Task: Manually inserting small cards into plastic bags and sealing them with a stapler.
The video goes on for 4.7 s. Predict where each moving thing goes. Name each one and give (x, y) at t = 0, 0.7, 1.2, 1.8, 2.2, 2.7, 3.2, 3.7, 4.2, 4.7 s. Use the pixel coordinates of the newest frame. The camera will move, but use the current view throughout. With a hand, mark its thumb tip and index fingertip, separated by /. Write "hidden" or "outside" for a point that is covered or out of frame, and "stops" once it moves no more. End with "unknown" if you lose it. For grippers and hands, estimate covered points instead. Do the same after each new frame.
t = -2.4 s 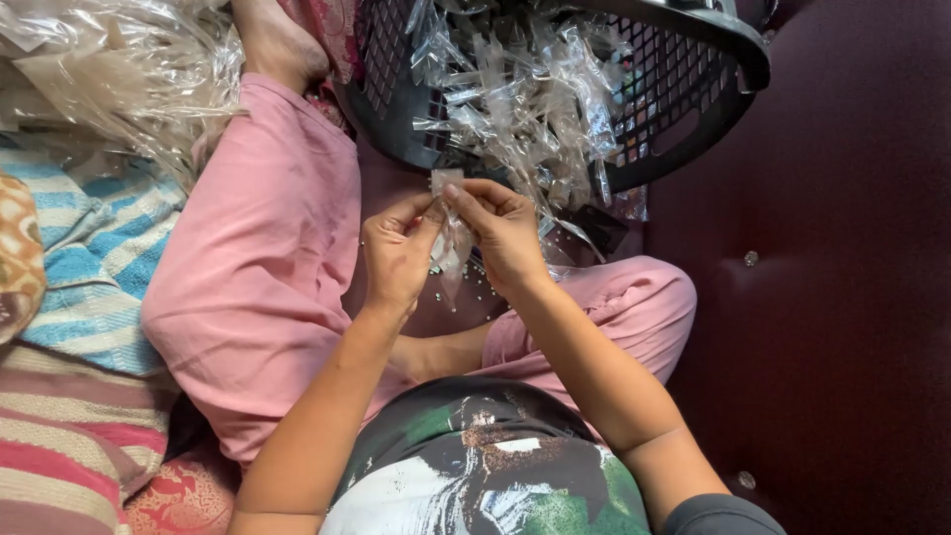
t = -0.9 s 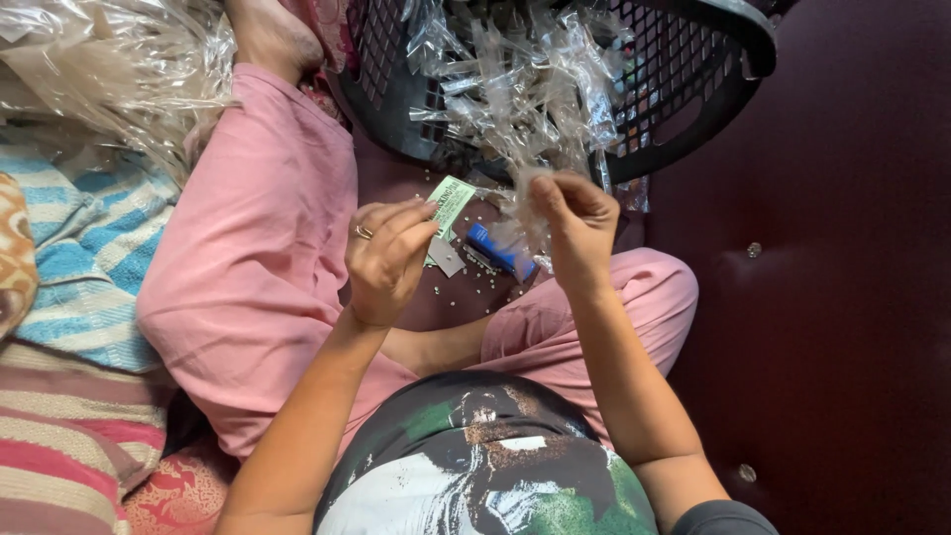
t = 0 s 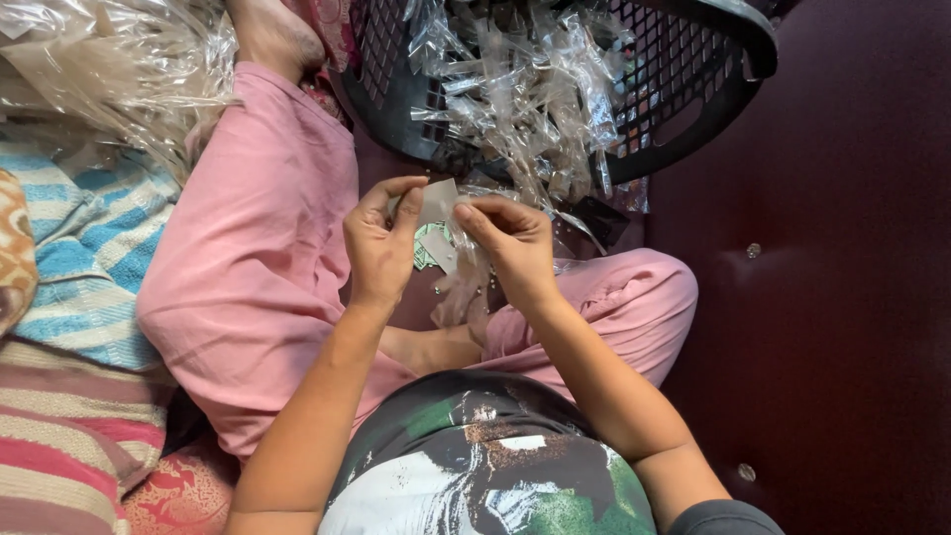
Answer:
blue stapler: (492, 250) (492, 250) (485, 239) (476, 132) (457, 178) (458, 213) (497, 264) stops
small green and white card: (435, 202) (441, 200) (420, 195) (438, 207) (448, 208) (427, 237) hidden hidden hidden hidden
bunch of clear plastic bags: (467, 267) (453, 247) (439, 242) (451, 235) (449, 237) (437, 272) (477, 296) stops
bunch of clear plastic bags: hidden hidden hidden hidden hidden hidden hidden (484, 166) (454, 182) (472, 182)
left hand: (418, 188)/(424, 179) (472, 225)/(455, 202) (436, 205)/(423, 225) (441, 217)/(420, 242) (456, 215)/(436, 239) (415, 231)/(406, 252) (473, 246)/(470, 225) (483, 185)/(482, 184) (445, 174)/(414, 150) (478, 207)/(416, 132)
right hand: (454, 208)/(457, 199) (463, 205)/(466, 208) (484, 261)/(499, 229) (473, 110)/(462, 105) (512, 108)/(474, 150) (440, 219)/(461, 212) (485, 181)/(486, 159) (492, 177)/(474, 177) (466, 220)/(447, 225) (477, 169)/(472, 186)

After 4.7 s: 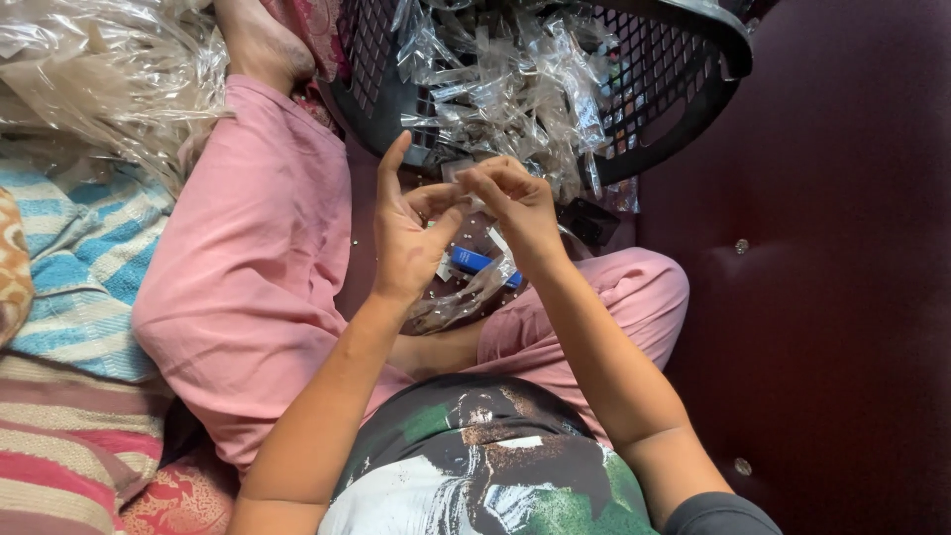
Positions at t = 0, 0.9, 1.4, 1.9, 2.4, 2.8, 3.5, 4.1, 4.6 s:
bunch of clear plastic bags: (461, 186) (462, 192) (469, 201) (442, 212) (456, 208) (474, 191) (456, 215) (447, 212) (470, 218)
left hand: (467, 210)/(404, 138) (463, 199)/(397, 137) (462, 208)/(418, 143) (438, 208)/(441, 206) (455, 195)/(452, 197) (486, 228)/(484, 228) (454, 199)/(462, 201) (442, 201)/(448, 207) (472, 208)/(468, 213)
right hand: (464, 172)/(461, 189) (477, 177)/(468, 187) (466, 187)/(466, 187) (539, 160)/(552, 158) (462, 232)/(449, 222) (466, 169)/(464, 168) (454, 188)/(455, 188) (529, 158)/(531, 147) (468, 188)/(450, 178)

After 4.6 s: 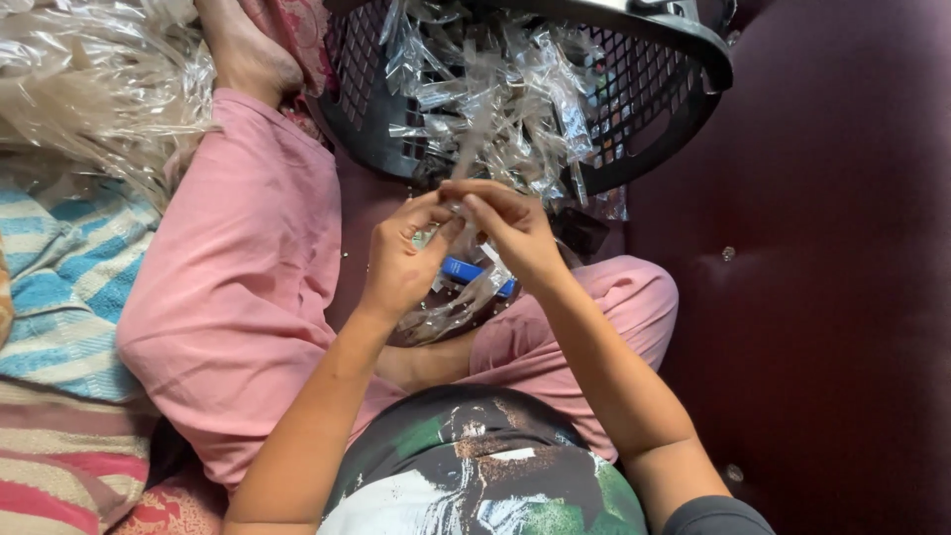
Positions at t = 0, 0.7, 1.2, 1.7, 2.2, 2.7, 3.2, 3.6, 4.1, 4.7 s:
bunch of clear plastic bags: (462, 305) (462, 305) (462, 305) (462, 305) (462, 305) (462, 305) (462, 305) (462, 305) (472, 298) (477, 288)
bunch of clear plastic bags: (461, 230) (480, 267) (430, 225) (444, 231) (437, 228) (414, 227) (445, 229) (449, 229) (545, 208) (463, 255)
left hand: (463, 220)/(459, 225) (473, 270)/(472, 277) (422, 212)/(429, 213) (443, 205)/(447, 213) (433, 217)/(433, 224) (404, 208)/(407, 217) (440, 201)/(444, 208) (428, 204)/(445, 215) (491, 242)/(469, 219) (421, 232)/(417, 225)
right hand: (458, 201)/(440, 191) (549, 96)/(522, 70) (459, 182)/(465, 178) (440, 201)/(444, 197) (462, 123)/(476, 109) (492, 77)/(495, 81) (429, 203)/(439, 176) (444, 194)/(446, 195) (564, 179)/(562, 193) (470, 215)/(477, 208)

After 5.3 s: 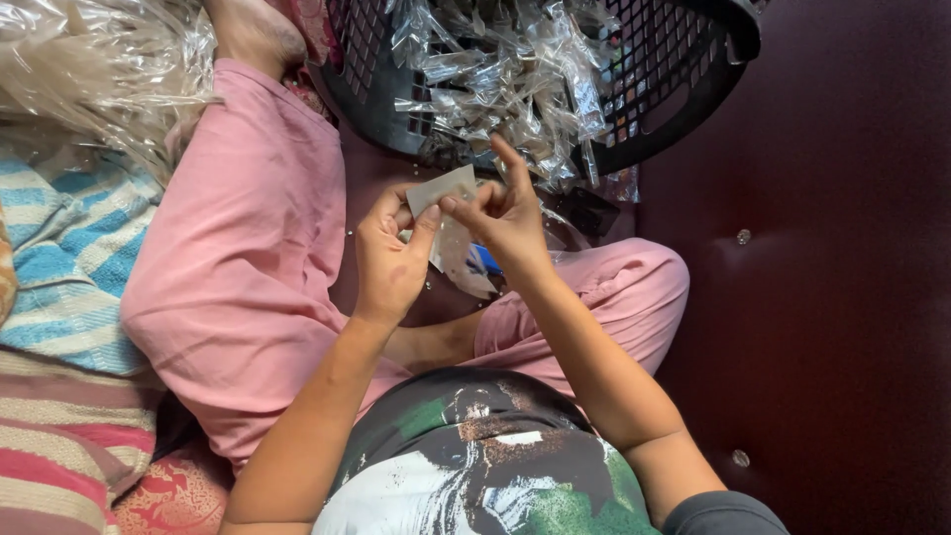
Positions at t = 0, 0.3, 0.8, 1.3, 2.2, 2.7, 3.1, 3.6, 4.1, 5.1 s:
blue stapler: (487, 260) (487, 260) (466, 248) (466, 129) (436, 182) (470, 279) stops
small green and white card: (441, 192) (444, 200) (398, 193) (424, 207) (431, 230) (474, 358) stops
bunch of clear plastic bags: (453, 241) (445, 244) (401, 242) (428, 244) (425, 267) (425, 315) stops
bunch of clear plastic bags: hidden hidden hidden hidden hidden hidden (434, 184) (431, 178) (455, 203) (446, 197)
left hand: (439, 206)/(436, 195) (442, 215)/(433, 219) (397, 210)/(390, 226) (433, 214)/(409, 241) (445, 242)/(424, 259) (392, 223)/(374, 199) (384, 192)/(376, 194) (425, 169)/(426, 168) (457, 187)/(457, 180) (440, 186)/(440, 197)
right hand: (442, 205)/(494, 141) (444, 206)/(454, 206) (467, 262)/(485, 242) (454, 106)/(470, 76) (426, 129)/(434, 180) (473, 252)/(473, 237) (501, 214)/(500, 213) (466, 175)/(462, 164) (454, 182)/(492, 129) (446, 176)/(444, 178)

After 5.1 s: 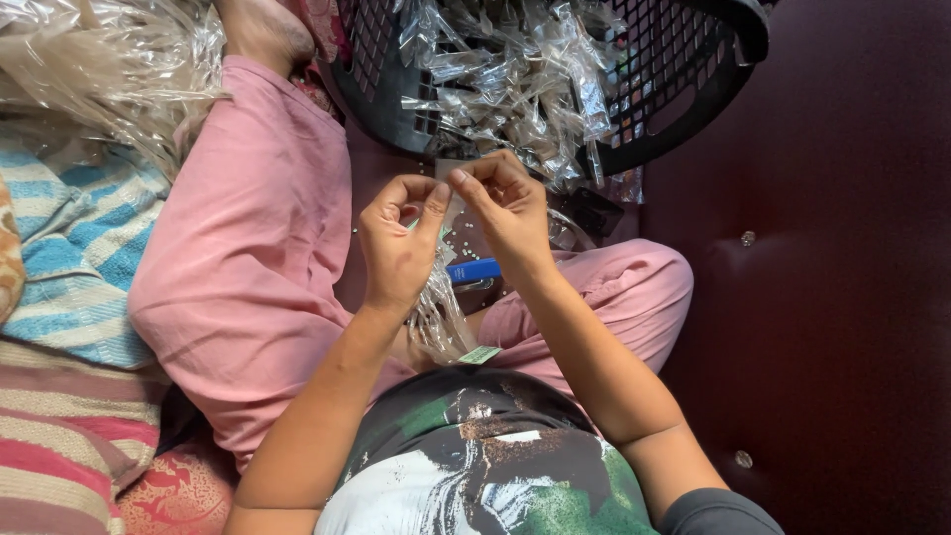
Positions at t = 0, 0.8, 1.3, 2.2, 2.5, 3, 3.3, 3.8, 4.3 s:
bunch of clear plastic bags: (453, 193) (442, 207) (476, 216) (435, 198) (451, 213) (461, 206) (437, 200) (449, 215) (472, 233)
left hand: (447, 183)/(447, 194) (439, 184)/(440, 191) (482, 243)/(481, 243) (426, 178)/(435, 184) (447, 181)/(451, 188) (462, 190)/(464, 188) (434, 184)/(436, 191) (452, 213)/(450, 212) (480, 225)/(476, 223)
right hand: (453, 173)/(451, 175) (525, 252)/(534, 240) (517, 209)/(512, 211) (470, 165)/(470, 156) (441, 183)/(447, 168) (461, 170)/(459, 174) (514, 161)/(516, 160) (489, 175)/(485, 179) (506, 134)/(506, 113)

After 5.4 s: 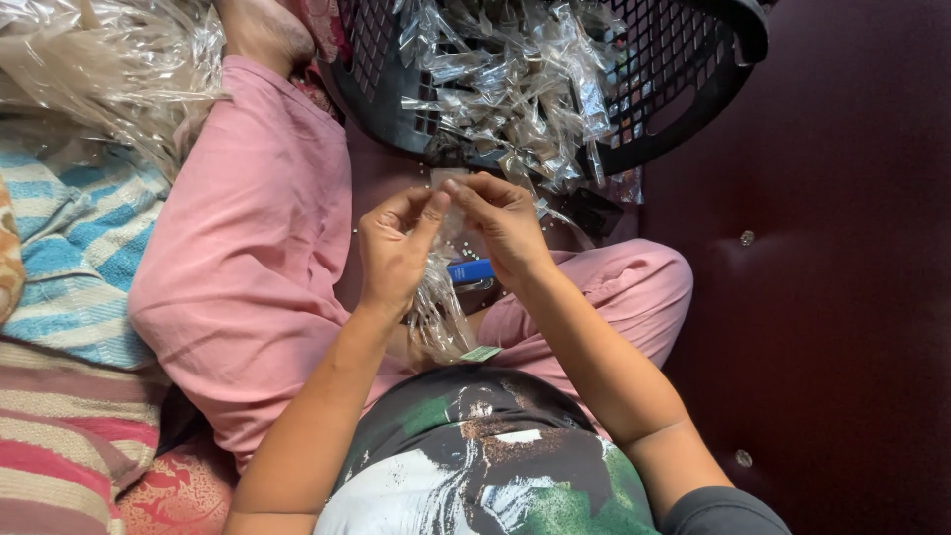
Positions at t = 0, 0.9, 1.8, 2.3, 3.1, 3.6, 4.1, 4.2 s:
bunch of clear plastic bags: (437, 306) (437, 306) (437, 306) (437, 306) (437, 306) (437, 306) (431, 290) (429, 285)
bunch of clear plastic bags: (449, 208) (458, 227) (441, 210) (457, 208) (460, 207) (518, 191) (609, 207) (608, 207)
left hand: (444, 196)/(449, 198) (459, 218)/(457, 219) (437, 191)/(441, 192) (446, 194)/(446, 189) (454, 197)/(453, 197) (482, 364)/(491, 326) (491, 369)/(492, 352) (488, 359)/(488, 348)
right hand: (440, 183)/(442, 179) (474, 153)/(491, 131) (479, 157)/(484, 148) (449, 199)/(470, 152) (460, 182)/(462, 182) (532, 155)/(532, 155) (690, 124)/(685, 106) (681, 127)/(676, 109)

